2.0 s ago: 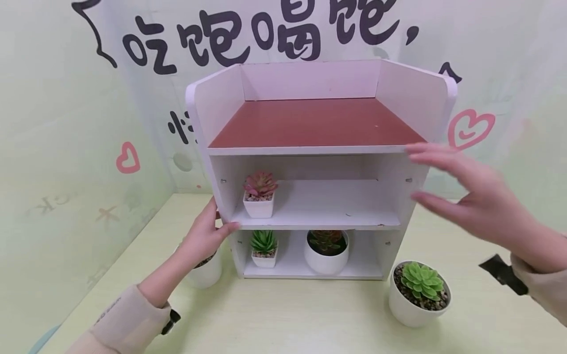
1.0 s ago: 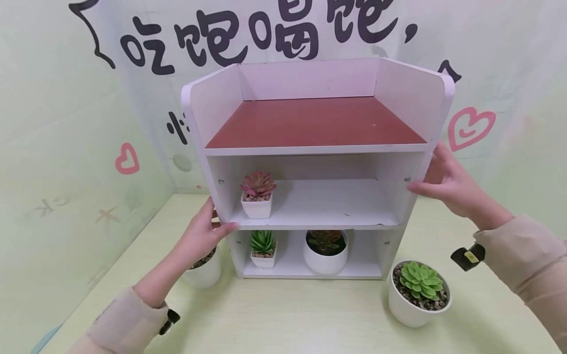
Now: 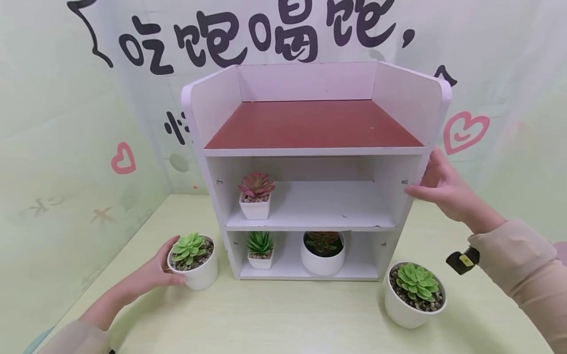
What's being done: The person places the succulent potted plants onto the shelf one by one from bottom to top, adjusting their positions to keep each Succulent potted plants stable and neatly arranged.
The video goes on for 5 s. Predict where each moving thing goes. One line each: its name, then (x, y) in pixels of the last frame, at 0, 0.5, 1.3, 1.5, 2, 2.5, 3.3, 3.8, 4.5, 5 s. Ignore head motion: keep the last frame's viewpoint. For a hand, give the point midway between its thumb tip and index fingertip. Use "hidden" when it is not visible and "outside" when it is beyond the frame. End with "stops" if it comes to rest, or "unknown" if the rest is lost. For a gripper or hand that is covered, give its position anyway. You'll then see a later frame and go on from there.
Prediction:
green succulent in round white pot: (193, 262) (194, 261) (191, 267) (189, 270) (214, 267) (268, 246) (327, 193) (346, 189) (359, 187) (361, 185)
left hand: (174, 256) (180, 256) (180, 262) (178, 265) (201, 262) (256, 238) (315, 182) (336, 173) (351, 172) (350, 169)

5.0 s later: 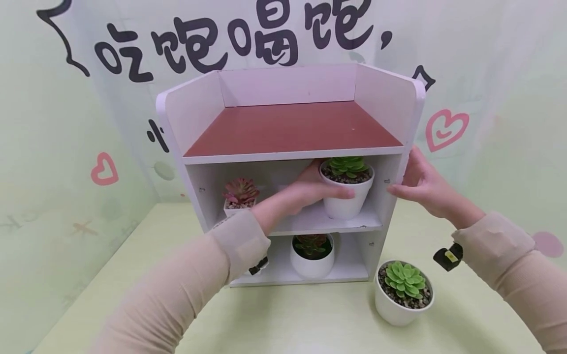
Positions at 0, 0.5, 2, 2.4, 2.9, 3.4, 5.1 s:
left hand: (334, 171) (300, 181) (183, 191) (194, 191) stops
right hand: (378, 162) (379, 164) (406, 276) (402, 283) stops

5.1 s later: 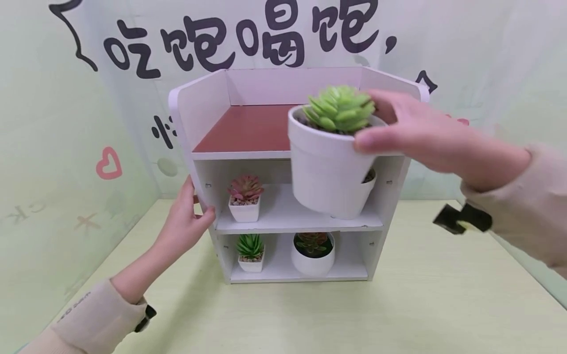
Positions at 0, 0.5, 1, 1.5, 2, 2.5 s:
green succulent in round white pot: hidden hidden (252, 95) (245, 98) stops

